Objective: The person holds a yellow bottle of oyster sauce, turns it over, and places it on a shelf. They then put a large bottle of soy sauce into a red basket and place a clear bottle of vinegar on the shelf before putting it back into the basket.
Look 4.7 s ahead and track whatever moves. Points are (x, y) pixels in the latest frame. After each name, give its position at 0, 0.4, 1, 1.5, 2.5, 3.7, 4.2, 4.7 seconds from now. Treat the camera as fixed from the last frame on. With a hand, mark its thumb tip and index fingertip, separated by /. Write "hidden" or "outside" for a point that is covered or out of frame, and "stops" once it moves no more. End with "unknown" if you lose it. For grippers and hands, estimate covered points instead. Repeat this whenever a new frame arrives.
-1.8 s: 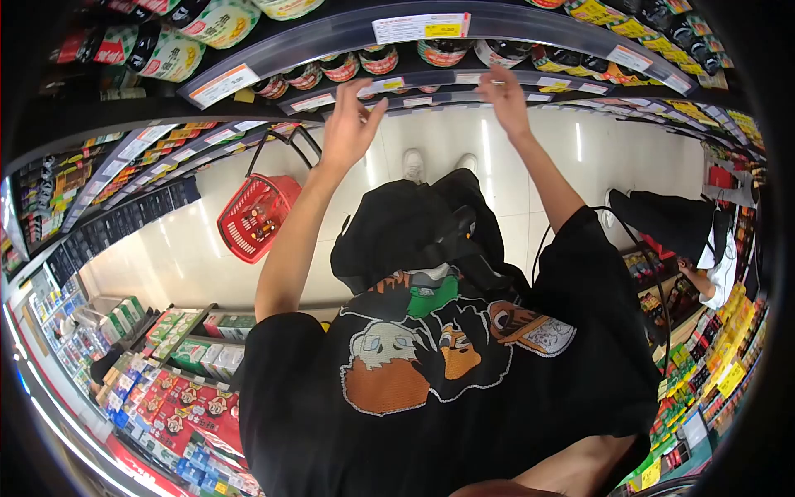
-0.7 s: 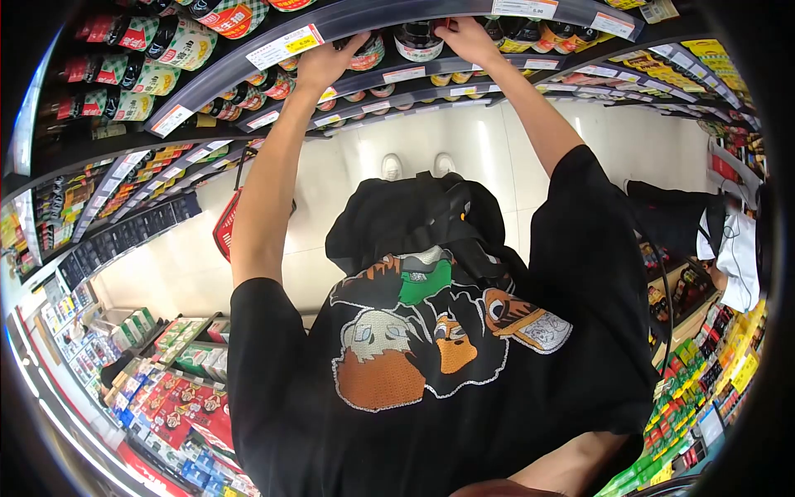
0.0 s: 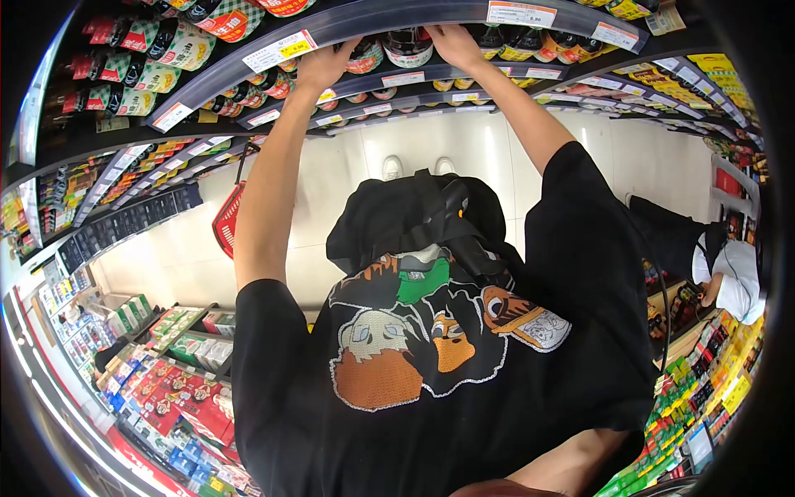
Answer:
left hand: (361, 39)/(343, 29) (363, 39)/(342, 30) (357, 39)/(343, 30) (358, 43)/(347, 32) (358, 42)/(347, 35) (357, 44)/(342, 41) (450, 85)/(424, 60) (509, 38)/(453, 25)
right hand: (421, 20)/(429, 15) (430, 35)/(436, 32) (420, 53)/(430, 50) (409, 46)/(442, 25) (395, 34)/(420, 20) (407, 52)/(432, 32) (520, 70)/(537, 56) (513, 52)/(518, 58)

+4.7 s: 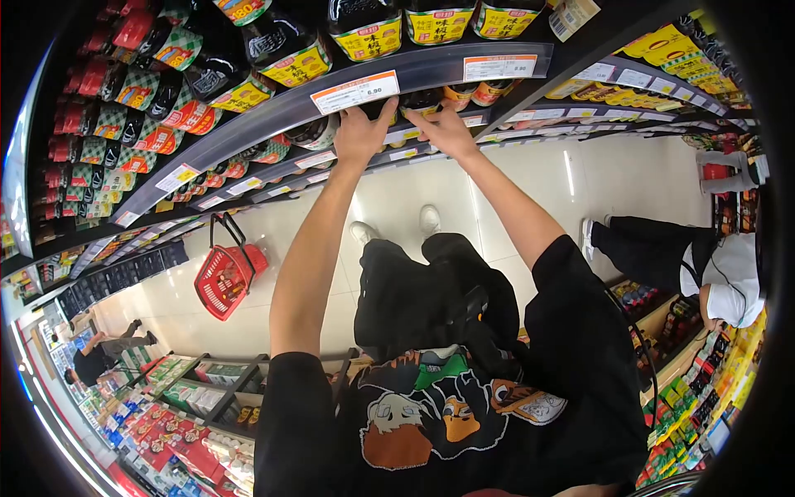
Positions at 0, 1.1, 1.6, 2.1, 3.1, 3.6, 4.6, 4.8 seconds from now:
left hand: (396, 102)/(346, 97) (379, 143)/(317, 94) outside outside outside (473, 9)/outside (252, 110)/(241, 111) (260, 114)/(247, 110)
right hand: (406, 115)/(425, 114) (484, 79)/(501, 28) outside outside (492, 2)/outside (484, 7)/outside (381, 130)/(380, 94) (359, 144)/(356, 109)

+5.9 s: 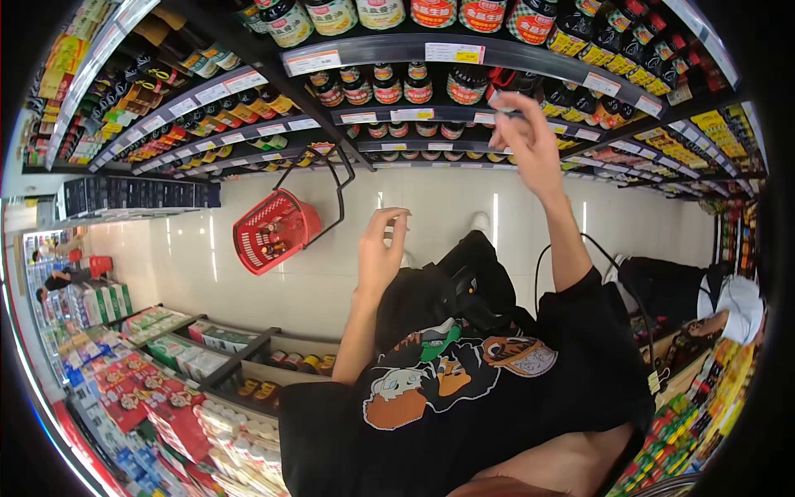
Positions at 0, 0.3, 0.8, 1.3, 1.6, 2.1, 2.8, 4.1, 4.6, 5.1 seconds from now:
soy sauce bottle with red and green checked label: (434, 10) (434, 10) (434, 10) (434, 10) (434, 10) outside (446, 3) outside stops
left hand: (406, 219)/(406, 212) (338, 172)/(336, 159) (310, 34)/(253, 19) (319, 36)/(269, 16) (389, 7)/outside outside outside (464, 1)/outside (462, 4)/outside (463, 13)/outside
right hand: (500, 121)/(499, 101) (436, 57)/(438, 37) outside (369, 4)/outside outside outside outside outside outside (508, 1)/outside

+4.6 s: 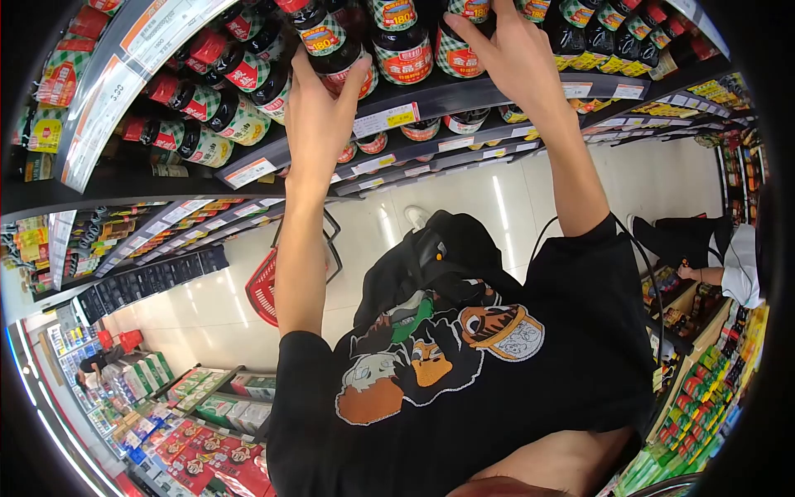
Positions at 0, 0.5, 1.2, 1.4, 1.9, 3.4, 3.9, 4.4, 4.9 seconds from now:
left hand: (369, 68)/(305, 46) (375, 78)/(307, 55) (373, 76)/(302, 54) (374, 76)/(302, 54) (383, 170)/(357, 146) (243, 386)/(245, 389) (228, 372)/(229, 377) (271, 334)/(270, 331) (290, 270)/(292, 274)
right hand: (458, 16)/(491, 4) (419, 55)/outside (384, 27)/(414, 8) (384, 30)/(413, 12) (409, 122)/(417, 69) (221, 382)/(220, 380) (197, 368)/(198, 366) (219, 349)/(218, 346) (255, 326)/(253, 321)

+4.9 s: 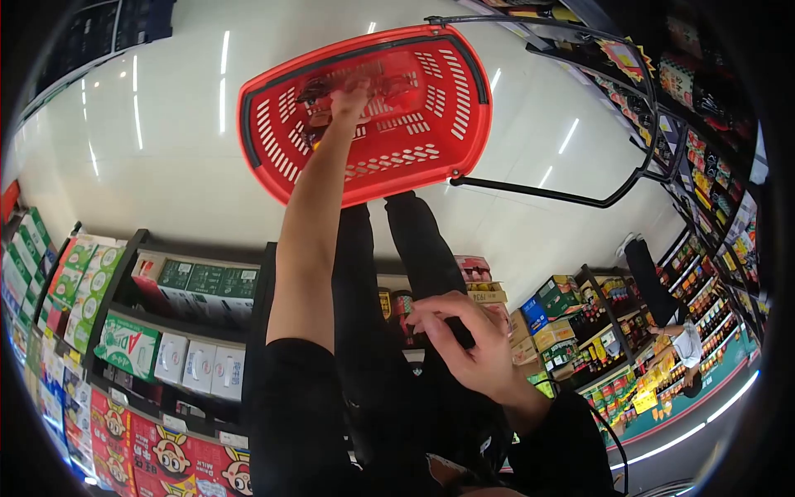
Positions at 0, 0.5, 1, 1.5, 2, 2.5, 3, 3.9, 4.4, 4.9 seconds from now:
clear vinegar bottle with gold cap: (360, 89) (362, 118) outside hidden hidden hidden hidden outside outside outside
left hand: (367, 81)/(351, 88) (362, 134)/(364, 132) outside/(344, 463) unknown
right hand: (425, 323)/(420, 304) (447, 345)/(446, 327) (502, 479)/(558, 375) outside unknown

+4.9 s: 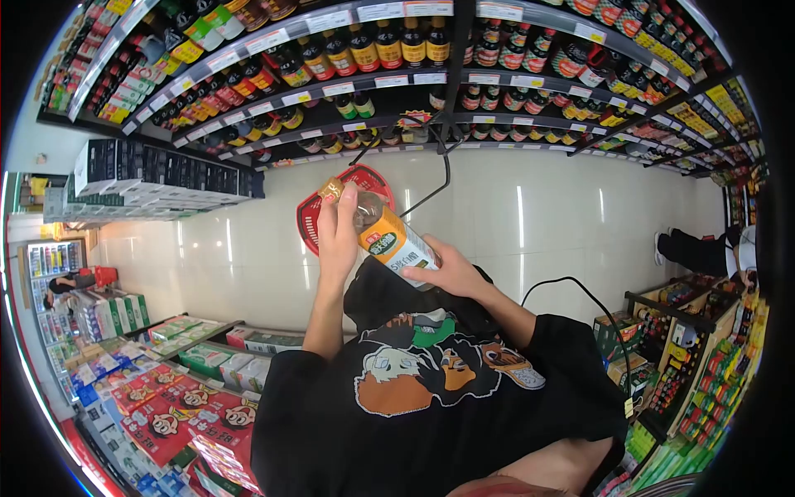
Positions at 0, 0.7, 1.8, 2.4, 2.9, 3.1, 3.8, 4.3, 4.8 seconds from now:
clear vinegar bottle with gold cap: (384, 236) (281, 191) (423, 71) (456, 51) (469, 29) (472, 26) (451, 26) (452, 19) (443, 20)
left hand: (345, 192)/(358, 190) (245, 176)/(265, 147) (462, 64)/(433, 11) (491, 57)/(461, 8) (477, 46)/outside (472, 34)/outside outside outside outside
right hand: (404, 274)/(408, 252) (299, 235)/(304, 217) (430, 107)/(425, 64) (440, 69)/(443, 26) (452, 28)/(452, 2) (450, 29)/outside (420, 49)/(422, 31) (424, 43)/(420, 30) (419, 44)/(414, 36)

